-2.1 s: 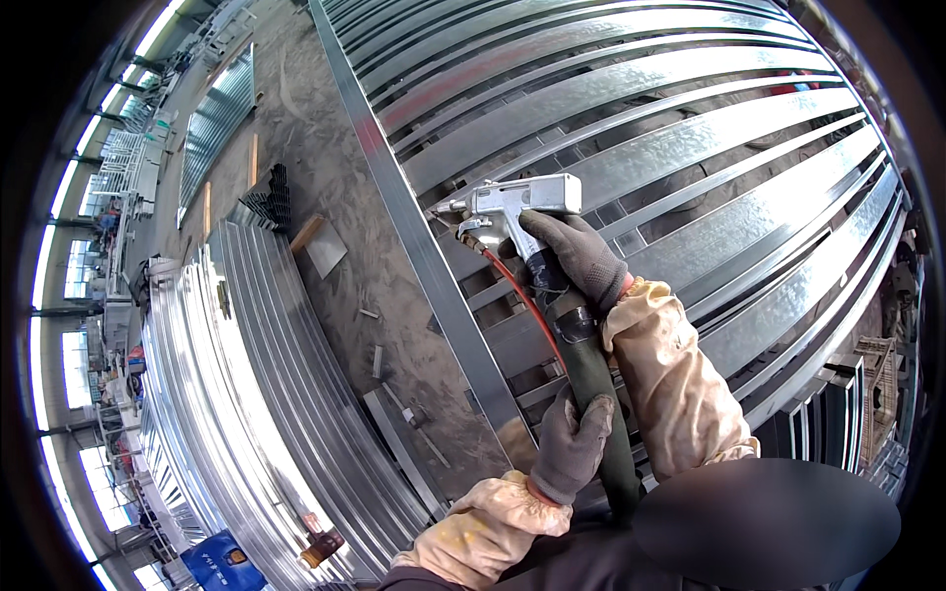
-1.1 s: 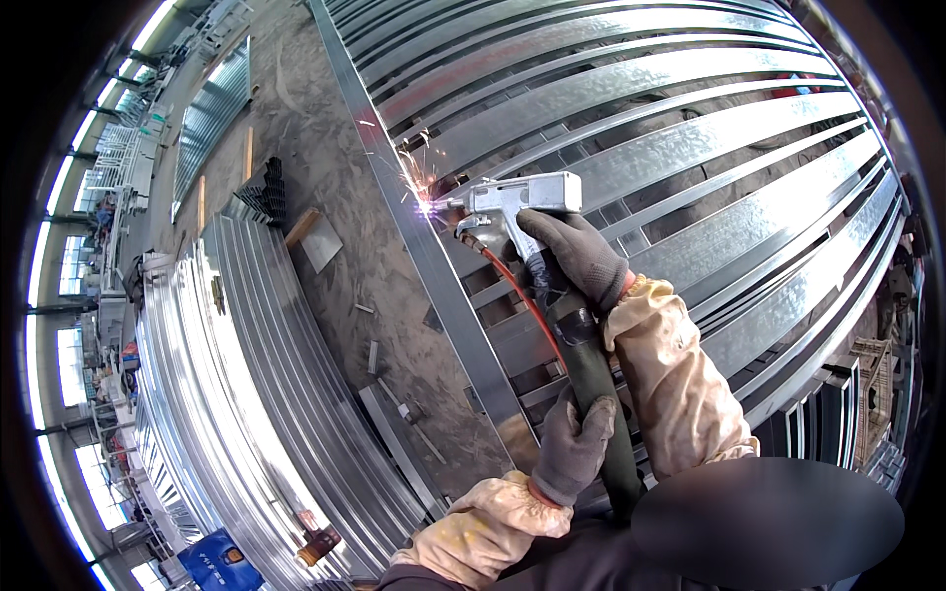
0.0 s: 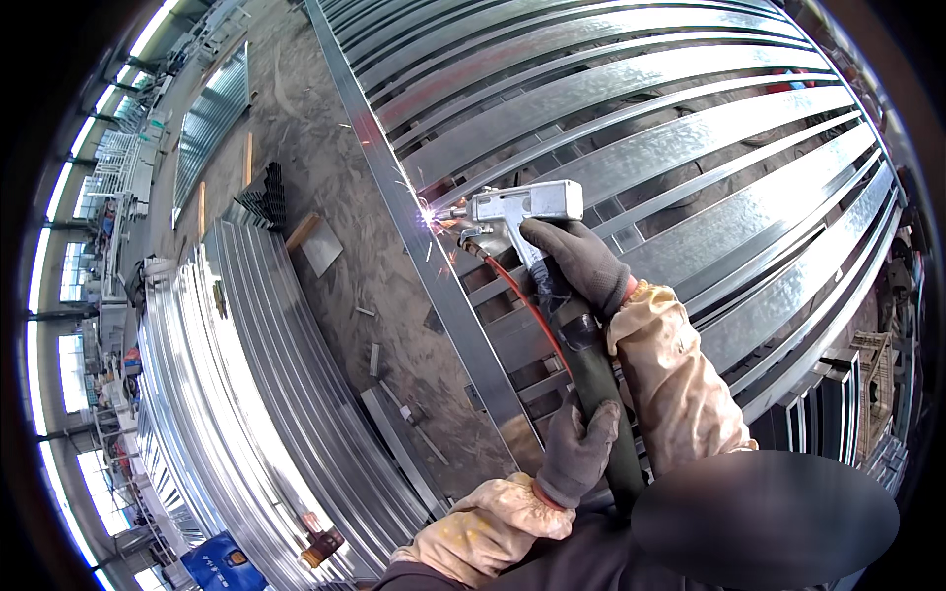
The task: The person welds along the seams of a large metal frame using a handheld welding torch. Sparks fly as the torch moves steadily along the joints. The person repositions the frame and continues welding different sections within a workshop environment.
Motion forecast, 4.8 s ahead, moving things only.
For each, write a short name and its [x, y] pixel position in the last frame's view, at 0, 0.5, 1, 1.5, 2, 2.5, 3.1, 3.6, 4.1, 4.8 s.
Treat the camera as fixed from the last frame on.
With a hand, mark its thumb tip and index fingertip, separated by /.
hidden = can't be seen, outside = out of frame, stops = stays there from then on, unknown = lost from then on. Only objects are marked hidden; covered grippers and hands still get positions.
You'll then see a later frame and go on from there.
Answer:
silver handheld welding torch with hose: [522, 225] [529, 249] [528, 250] [531, 252] [534, 257] [535, 264] [538, 269] [540, 278] [544, 285] [548, 296]
left hand: [610, 406]/[608, 397] [620, 426]/[620, 421] [618, 424]/[618, 428] [623, 428]/[620, 421] [626, 430]/[622, 428] [627, 433]/[622, 433] [626, 443]/[625, 440] [629, 449]/[628, 448] [631, 452]/[630, 451] [634, 458]/[631, 458]
right hand: [523, 224]/[516, 230] [534, 249]/[525, 249] [533, 252]/[522, 255] [537, 254]/[525, 258] [539, 261]/[528, 263] [542, 267]/[528, 270] [543, 276]/[530, 273] [545, 282]/[531, 282] [551, 290]/[535, 287] [555, 304]/[538, 300]

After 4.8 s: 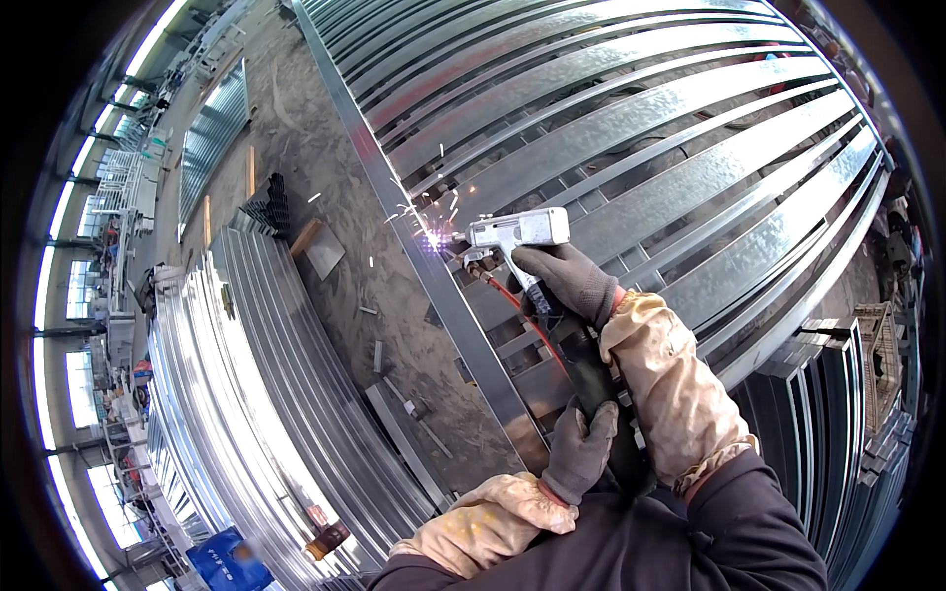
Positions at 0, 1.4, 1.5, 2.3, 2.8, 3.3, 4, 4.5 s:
silver handheld welding torch with hose: [511, 250] [510, 234] [506, 234] [507, 235] [510, 237] [514, 242] [541, 278] [541, 279]
left hand: [612, 407]/[609, 408] [599, 396]/[597, 400] [597, 394]/[595, 399] [601, 397]/[599, 390] [604, 401]/[601, 394] [607, 402]/[604, 407] [634, 440]/[629, 448] [638, 438]/[633, 451]
right hand: [515, 253]/[505, 257] [518, 234]/[507, 241] [515, 234]/[504, 240] [513, 237]/[503, 243] [515, 239]/[506, 245] [520, 245]/[508, 253] [552, 281]/[539, 280] [550, 281]/[539, 274]

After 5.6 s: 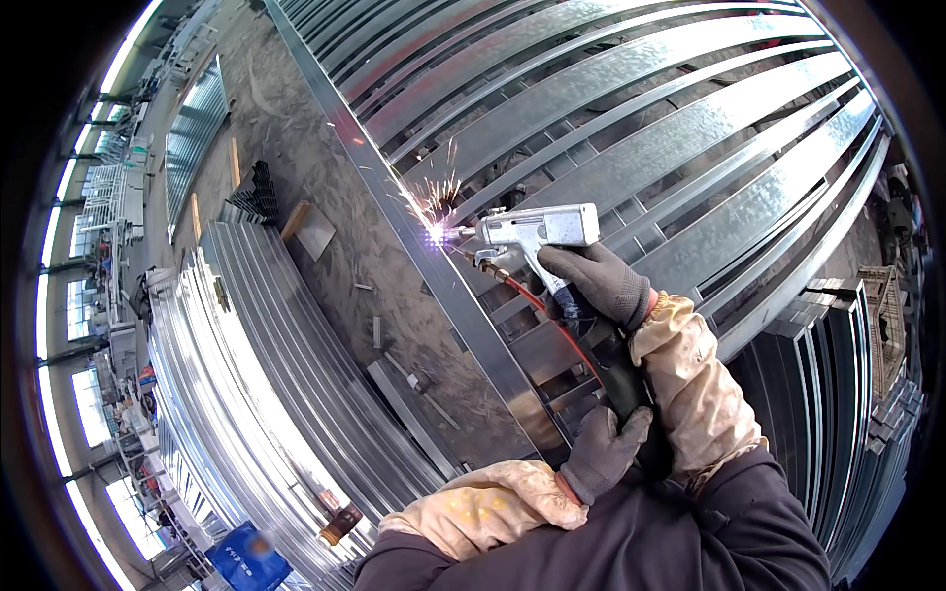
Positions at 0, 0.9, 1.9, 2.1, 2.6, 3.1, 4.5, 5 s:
silver handheld welding torch with hose: [535, 247] [552, 275] [556, 282] [556, 284] [561, 290] [564, 297] [575, 318] [578, 324]
left hand: [646, 415]/[640, 424] [656, 445]/[647, 458] [657, 449]/[646, 467] [655, 450]/[646, 468] [659, 457]/[648, 476] [660, 468]/[651, 475] [668, 490]/[659, 479] [668, 495]/[656, 492]
right hand: [544, 251]/[529, 249] [565, 284]/[550, 277] [566, 289]/[552, 281] [567, 292]/[553, 287] [571, 302]/[558, 290] [574, 309]/[559, 298] [580, 329]/[567, 311] [584, 337]/[571, 319]

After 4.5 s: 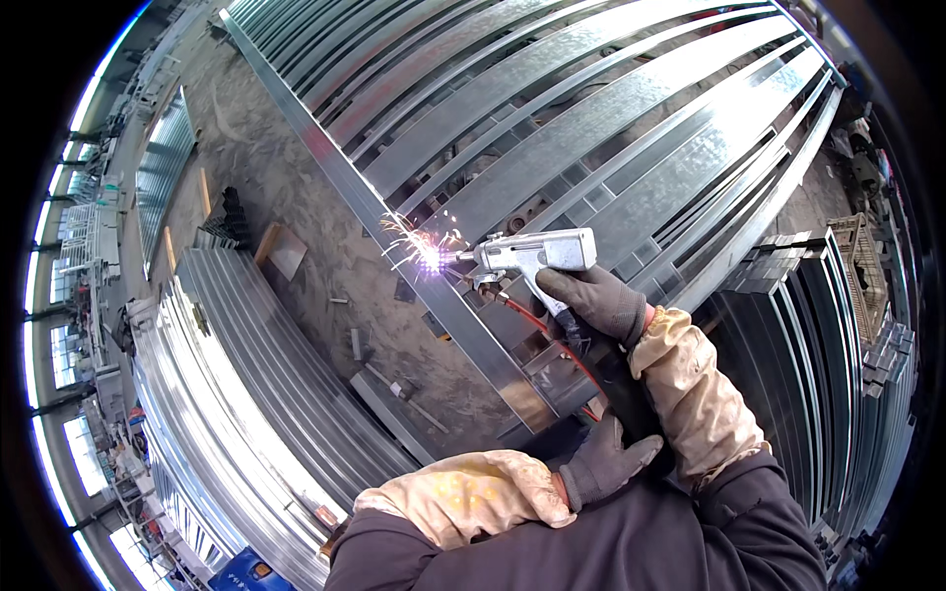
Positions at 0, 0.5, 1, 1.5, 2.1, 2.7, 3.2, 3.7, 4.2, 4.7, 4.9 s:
silver handheld welding torch with hose: [534, 272] [537, 277] [542, 283] [540, 286] [631, 266] [591, 260] [568, 262] [560, 262] stops
left hand: [660, 435]/[648, 427] [661, 441]/[648, 442] [663, 444]/[651, 448] [650, 440]/[657, 431] [686, 484]/[694, 452] [726, 407]/[715, 417] [710, 388]/[700, 406] [701, 386]/[696, 400] [703, 386]/[698, 405] stops
right hand: [538, 278]/[526, 269] [544, 287]/[531, 277] [547, 292]/[534, 282] [546, 295]/[537, 300] [627, 308]/[598, 298] [605, 252]/[586, 292] [585, 254]/[570, 290] [577, 255]/[565, 288] [579, 257]/[565, 289] [579, 260]/[568, 294] [581, 263]/[574, 300]

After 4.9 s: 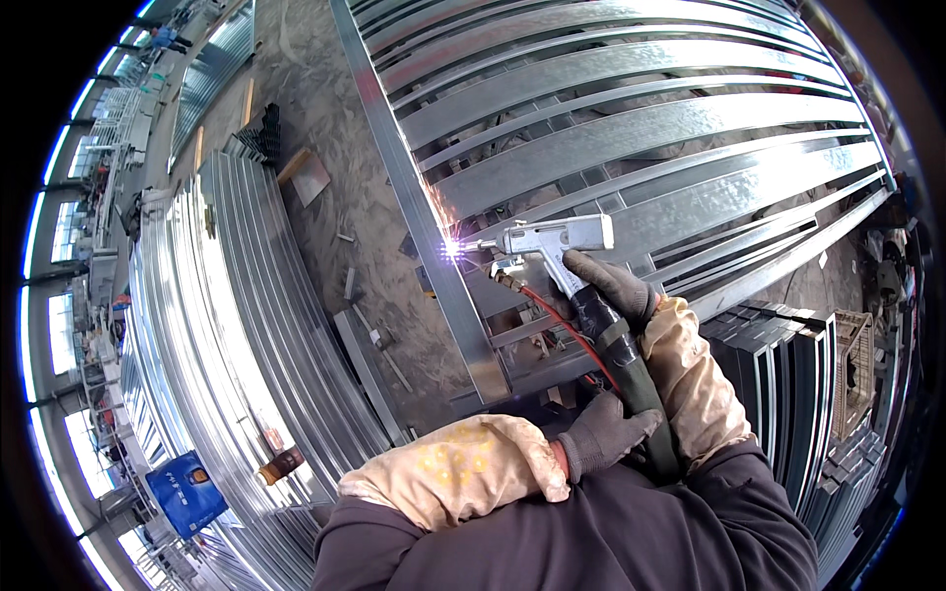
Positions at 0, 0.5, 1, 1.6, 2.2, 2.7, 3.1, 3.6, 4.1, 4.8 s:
silver handheld welding torch with hose: [554, 256] [555, 262] [561, 264] [581, 297] [571, 289] [573, 290] [571, 291] [574, 297] [577, 302] [579, 312]
left hand: [658, 414]/[648, 429] [656, 420]/[643, 434] [660, 423]/[649, 436] [603, 434]/[590, 422] [460, 364]/[455, 357] stops
right hand: [571, 255]/[556, 288] [575, 259]/[557, 286] [578, 263]/[555, 288] [601, 294]/[577, 322] [592, 290]/[568, 316] [590, 285]/[568, 314] [592, 290]/[567, 321] [592, 296]/[574, 329] [592, 304]/[575, 333] [596, 313]/[581, 344]

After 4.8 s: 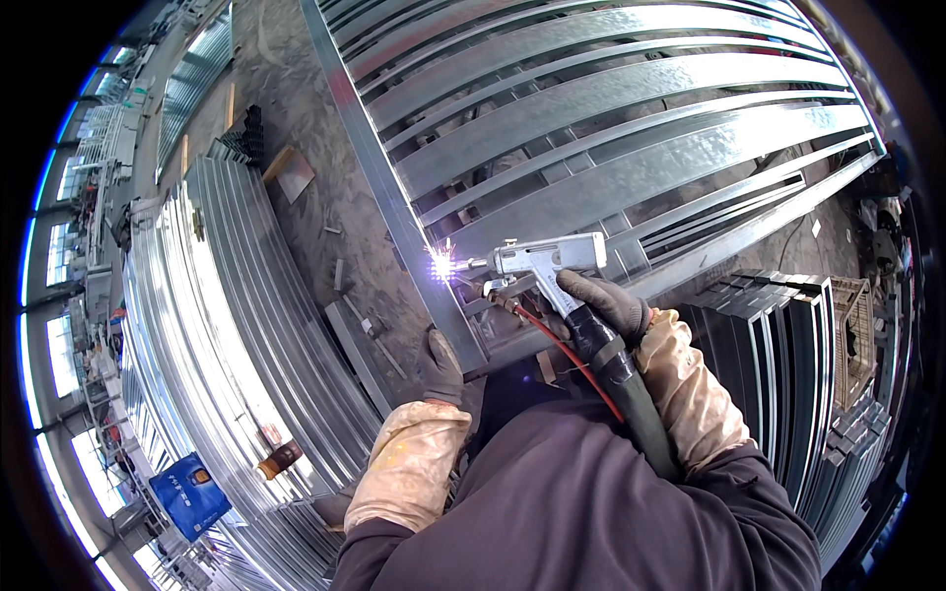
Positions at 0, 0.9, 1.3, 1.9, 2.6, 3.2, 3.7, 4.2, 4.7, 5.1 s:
silver handheld welding torch with hose: [547, 275] [552, 286] [551, 292] [553, 300] [566, 322] [568, 323] [570, 326] [571, 331] stops
right hand: [564, 274]/[551, 308] [570, 285]/[556, 317] [570, 291]/[554, 321] [573, 313]/[552, 323] [583, 330]/[566, 352] [583, 328]/[574, 362] [586, 329]/[572, 370] [587, 339]/[571, 364] [585, 343]/[576, 373] [588, 346]/[570, 363]

